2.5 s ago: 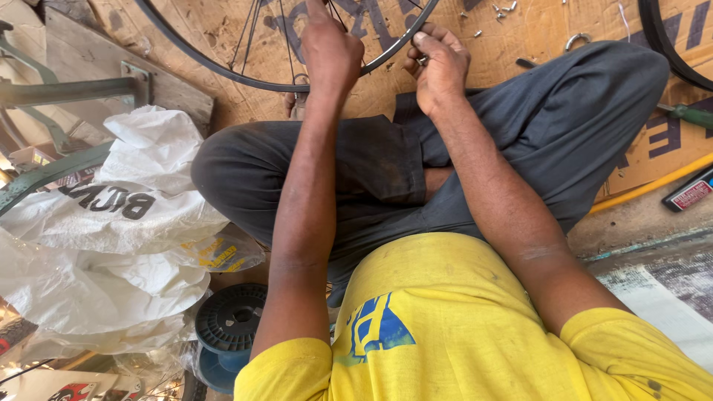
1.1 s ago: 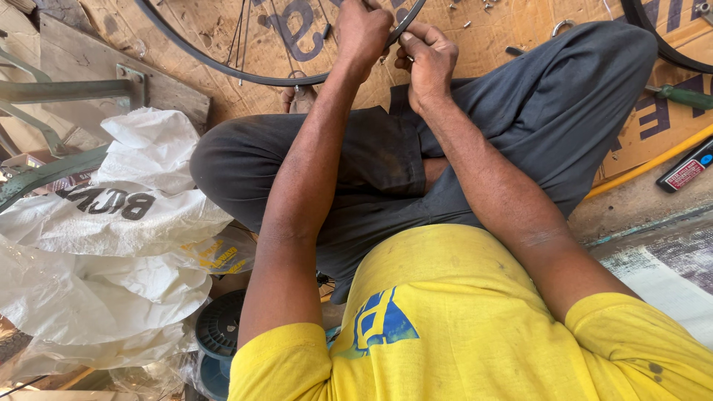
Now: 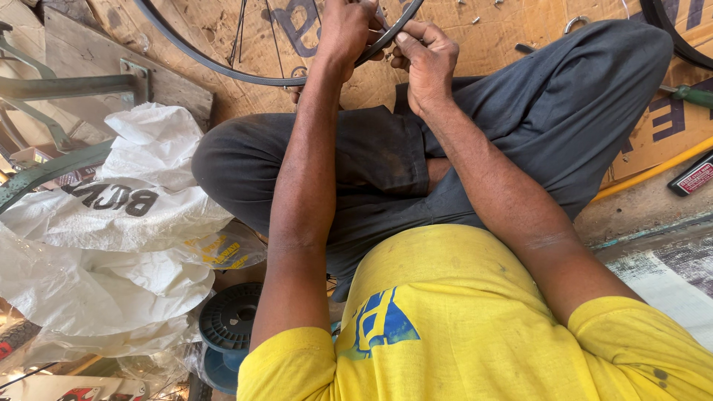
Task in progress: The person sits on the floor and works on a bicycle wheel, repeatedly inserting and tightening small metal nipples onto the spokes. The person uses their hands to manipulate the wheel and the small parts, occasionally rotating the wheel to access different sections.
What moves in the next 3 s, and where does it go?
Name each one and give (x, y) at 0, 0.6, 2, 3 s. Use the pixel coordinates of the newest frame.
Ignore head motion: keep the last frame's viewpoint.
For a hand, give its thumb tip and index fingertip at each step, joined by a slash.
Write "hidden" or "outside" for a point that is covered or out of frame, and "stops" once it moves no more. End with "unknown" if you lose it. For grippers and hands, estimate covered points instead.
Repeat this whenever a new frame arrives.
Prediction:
left hand: (370, 2)/(376, 10) (385, 2)/(386, 17) stops
right hand: (402, 35)/(399, 33) (408, 40)/(406, 32) (408, 22)/(404, 24) (404, 31)/(402, 21)

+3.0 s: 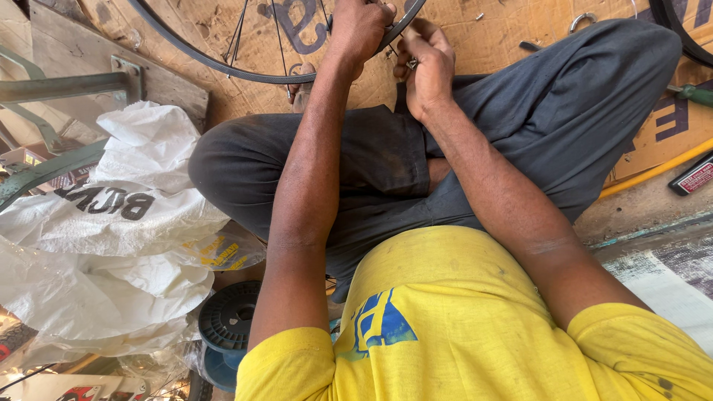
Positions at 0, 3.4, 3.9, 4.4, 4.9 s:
bicycle wheel with dark rim: (276, 31) outside outside outside (294, 0)
small metal spoke key: (411, 63) hidden hidden (437, 47) (438, 45)
left hand: (390, 9)/(386, 17) outside outside unknown
right hand: (411, 35)/(408, 25) outside (422, 41)/(419, 26) (425, 18)/(423, 18) (430, 18)/(429, 21)

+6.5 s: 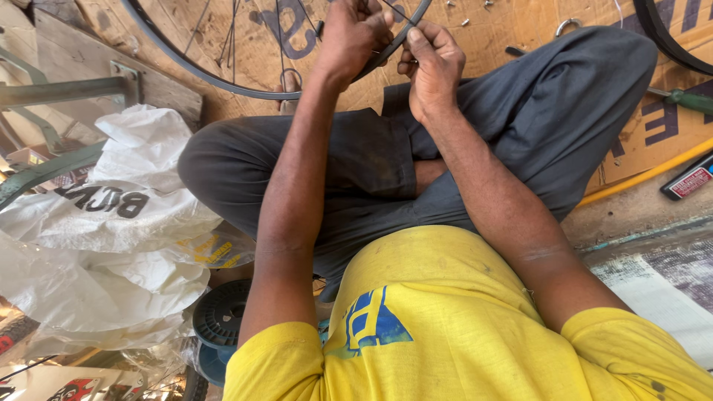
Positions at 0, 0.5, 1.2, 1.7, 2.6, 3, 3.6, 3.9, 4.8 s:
bicycle wheel with dark rim: (274, 38) (277, 39) (276, 41) (270, 38) (269, 41) (268, 37) (262, 45) (259, 46) (259, 39)
small metal spoke key: hidden hidden hidden hidden (395, 73) hidden hidden hidden (418, 65)
small silver spoke nipple: hidden hidden hidden (386, 52) hidden hidden (436, 61) (429, 61) (404, 53)
left hand: (389, 10)/(384, 17) (384, 5)/(383, 17) (391, 16)/(386, 32) (384, 16)/(377, 28) (383, 13)/(377, 25) (381, 11)/(376, 26) (376, 18)/(378, 40) stops
right hand: (414, 32)/(411, 28) (411, 31)/(408, 29) (405, 36)/(405, 35) (394, 55)/(393, 47) (399, 45)/(393, 34) (394, 52)/(397, 32) (449, 40)/(456, 36) (436, 60)/(438, 56) (412, 49)/(412, 27)

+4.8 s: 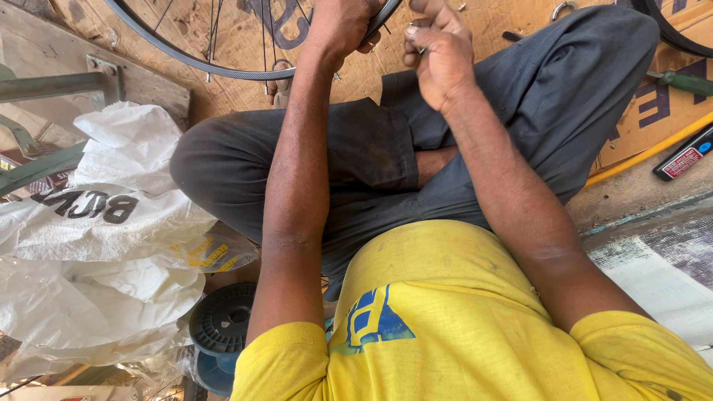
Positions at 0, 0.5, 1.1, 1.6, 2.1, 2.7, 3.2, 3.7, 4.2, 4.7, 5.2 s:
small metal spoke key: (421, 50) (408, 54) (394, 59) hidden hidden hidden hidden (434, 32) (415, 48) (412, 40) hidden
small silver spoke nipple: (405, 39) (389, 33) hidden hidden (390, 34) hidden hidden hidden hidden hidden hidden
left hand: (375, 0)/(377, 27) (374, 3)/(377, 23) (371, 4)/(375, 19) outside/(377, 13) outside/(373, 11) outside/(375, 16) (355, 5)/outside (329, 16)/(321, 12) (374, 6)/(371, 18) (370, 14)/(367, 17) outside/(370, 16)
right hand: (414, 33)/(414, 11) (396, 39)/(394, 30) (407, 20)/(386, 25) (397, 34)/(397, 11) (398, 24)/(383, 21) (394, 28)/(385, 26) (408, 39)/(410, 21) (440, 14)/outside (413, 19)/(414, 17) (412, 12)/(414, 12) (392, 35)/(390, 36)

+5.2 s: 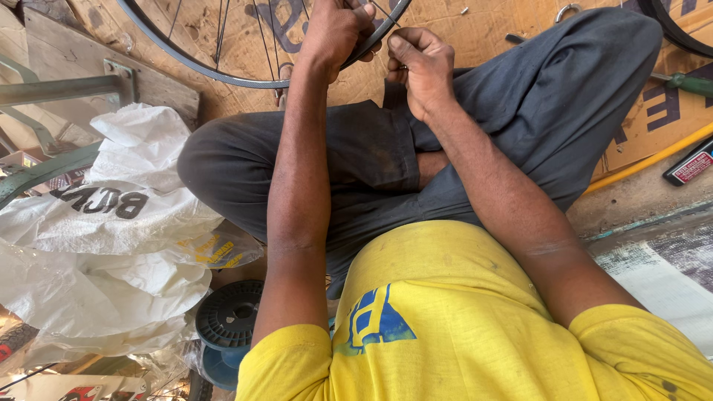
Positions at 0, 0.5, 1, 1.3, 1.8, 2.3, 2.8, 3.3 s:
right hand: (393, 40)/(392, 41) (395, 45)/(391, 40) (389, 46)/(388, 42) (394, 44)/(392, 37) (405, 26)/(396, 25) (393, 37)/(393, 16) (397, 38)/(393, 23) (395, 40)/(386, 27)

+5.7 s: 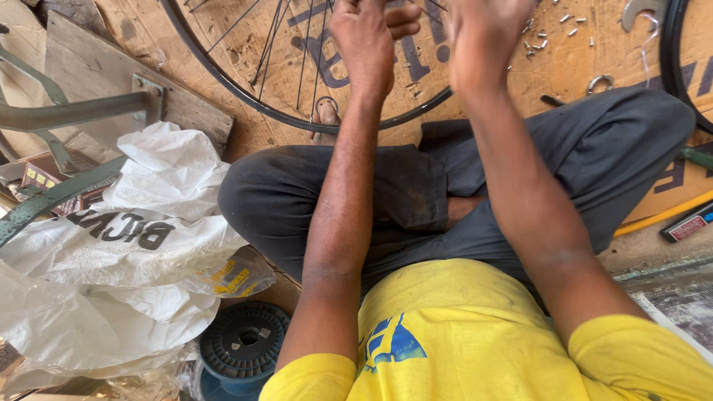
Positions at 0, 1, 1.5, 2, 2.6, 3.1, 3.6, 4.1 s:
bicycle wheel with dark rim: (317, 53) (323, 91) (324, 84) (324, 83) (322, 85) (322, 87) (324, 88) (332, 75)
small metal spoke key: hidden (494, 88) (485, 118) (476, 116) (466, 114) (471, 109) hidden hidden
left hand: outside (432, 85)/(426, 97) (439, 69)/(437, 72) (440, 65)/(444, 73) (440, 65)/(442, 78) (438, 66)/(440, 77) (430, 64)/(424, 68) (447, 75)/(432, 77)

